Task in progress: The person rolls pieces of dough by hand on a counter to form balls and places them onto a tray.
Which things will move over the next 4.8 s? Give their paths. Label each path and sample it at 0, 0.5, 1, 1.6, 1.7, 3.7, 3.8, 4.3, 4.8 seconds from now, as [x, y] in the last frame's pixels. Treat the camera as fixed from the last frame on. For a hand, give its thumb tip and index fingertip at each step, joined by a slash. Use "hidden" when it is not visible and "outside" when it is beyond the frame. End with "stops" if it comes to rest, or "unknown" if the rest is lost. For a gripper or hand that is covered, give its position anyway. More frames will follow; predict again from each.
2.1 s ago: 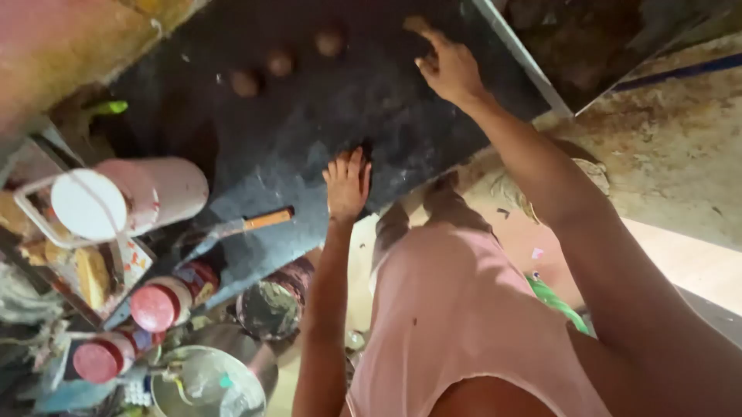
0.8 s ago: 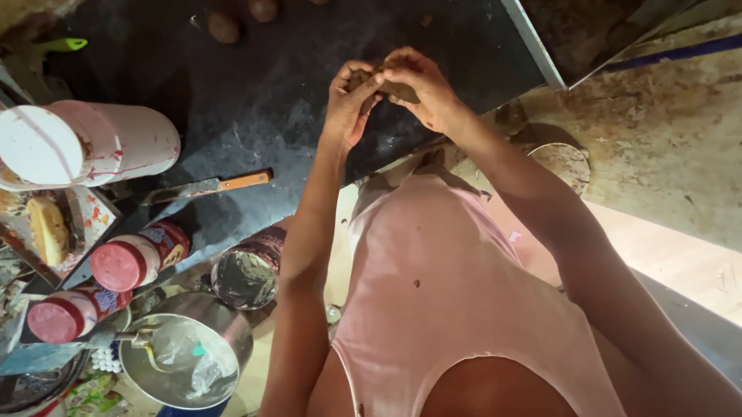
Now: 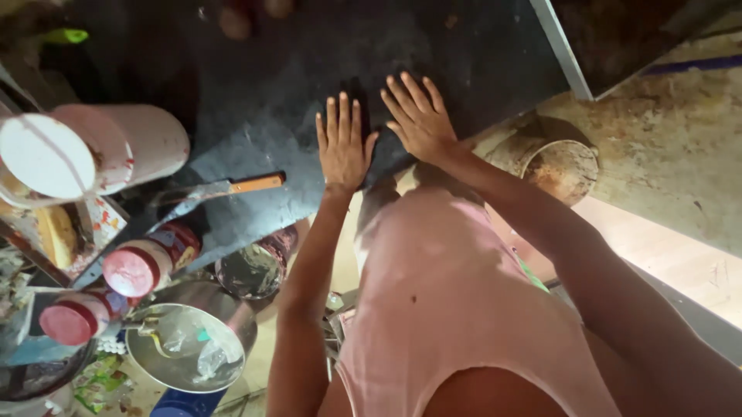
brown dough ball: [344, 125] [343, 98] [327, 94] [309, 121] [298, 123] [319, 114] [338, 145] [327, 136] [327, 127]
brown dough ball: [415, 114] [406, 74] [418, 76] [435, 78] [427, 78] [424, 96] [431, 135] [442, 115] [446, 108]
left hand: [374, 126]/[352, 94] [367, 105]/[347, 73] [346, 82]/[328, 49] [287, 101]/[297, 86] [256, 92]/[285, 96] [313, 93]/[289, 61] [348, 156]/[325, 122] [332, 139]/[310, 113] [325, 130]/[307, 103]
right hand: [386, 118]/[382, 82] [382, 68]/[387, 32] unknown

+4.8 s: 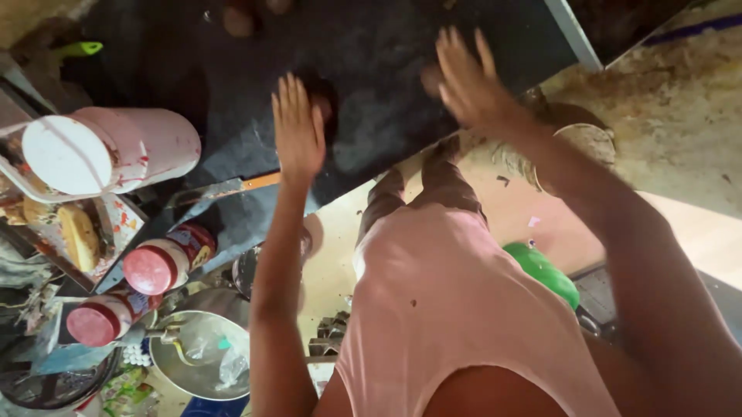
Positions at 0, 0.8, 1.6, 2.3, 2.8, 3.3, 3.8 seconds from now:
brown dough ball: [318, 108] [333, 110] [306, 119] [348, 105] [347, 109] [345, 116] [324, 126]
brown dough ball: [434, 79] [382, 84] [414, 82] [394, 82] [395, 74] [397, 85] [390, 98]
left hand: [316, 110]/[296, 84] [345, 102]/[326, 77] [308, 132]/[287, 105] [367, 129]/[358, 99] [366, 131]/[358, 101] [363, 139]/[345, 109] [345, 151]/[329, 122]
right hand: [440, 91]/[440, 52] [354, 90]/[355, 45] [425, 105]/[422, 65] [374, 115]/[367, 83] [375, 107]/[370, 74] [372, 125]/[375, 87] [384, 133]/[376, 101]

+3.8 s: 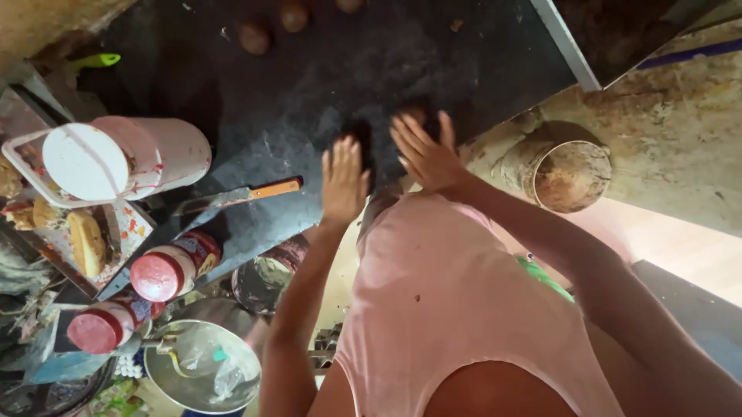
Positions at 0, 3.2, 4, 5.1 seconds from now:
brown dough ball: [348, 146] outside stops
brown dough ball: [412, 120] outside stops
brown dough piece: hidden hidden [429, 64] [423, 43]
left hand: [367, 171]/[353, 142] [406, 100]/[395, 78] [408, 80]/[407, 65] [407, 67]/[399, 52]
right hand: [405, 154]/[399, 123] [564, 7]/outside [427, 75]/[424, 65] [409, 51]/[416, 31]

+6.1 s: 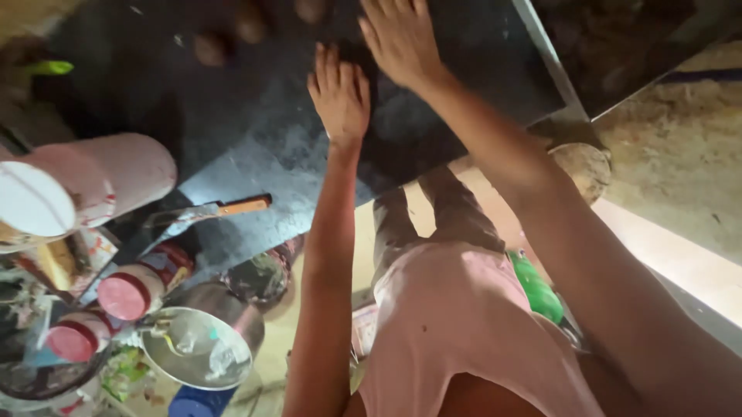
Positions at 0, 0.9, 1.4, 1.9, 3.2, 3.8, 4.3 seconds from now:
brown dough piece: [342, 75] [337, 110] [336, 97] [350, 109] [361, 127] [345, 107] [378, 113]
brown dough piece: [398, 29] [422, 88] [407, 75] [426, 107] [441, 82] [441, 82] hidden
left hand: [358, 66]/[349, 57] [364, 120]/[320, 96] [364, 85]/[342, 53] [375, 125]/[361, 92] [386, 115]/[366, 119] [352, 93]/[339, 82] [381, 96]/[385, 92]
right hand: [374, 39]/[367, 6] [418, 64]/[424, 51] [382, 67]/[378, 41] [402, 106]/[400, 69] outside outside [400, 95]/[395, 83]

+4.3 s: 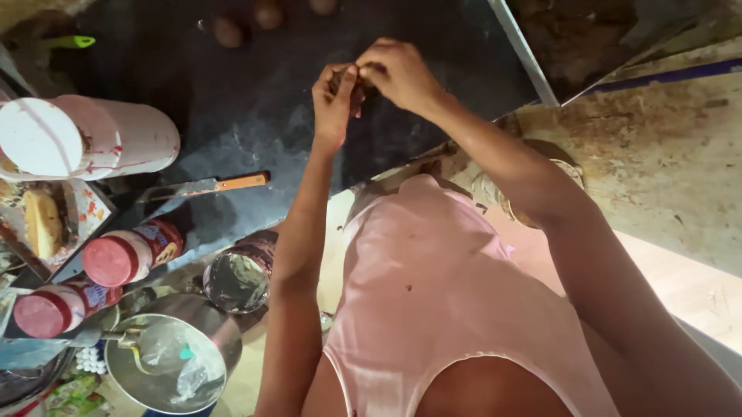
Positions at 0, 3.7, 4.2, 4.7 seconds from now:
brown dough piece: [345, 85] [307, 94] [306, 99] [303, 103]
brown dough piece: hidden hidden [351, 60] [340, 42]
left hand: [349, 70]/[352, 70] [331, 93]/[310, 69] [325, 90]/[298, 61] [324, 92]/[292, 62]
right hand: [365, 68]/[360, 55] [346, 47]/[344, 23] [333, 66]/[326, 47] [319, 66]/[314, 47]

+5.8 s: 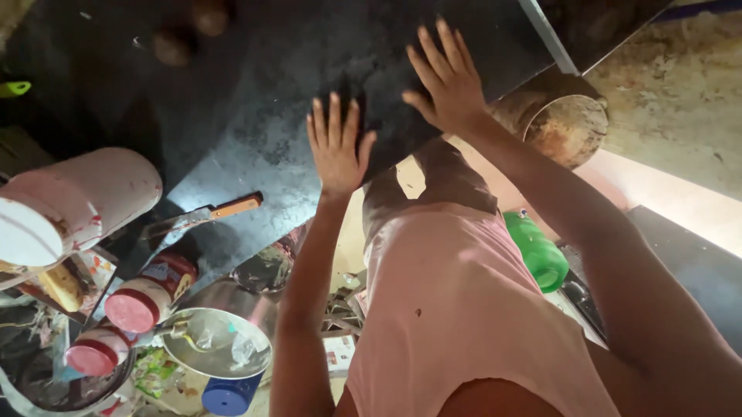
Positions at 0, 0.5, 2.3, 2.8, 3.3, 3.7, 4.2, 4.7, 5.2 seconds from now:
brown dough piece: [340, 133] hidden [311, 125] [288, 104] [275, 96] [293, 89] [326, 139] [312, 146] [306, 144]
brown dough piece: [444, 81] hidden [381, 90] [347, 32] [366, 27] [319, 32] [426, 70] [442, 69] [429, 86]

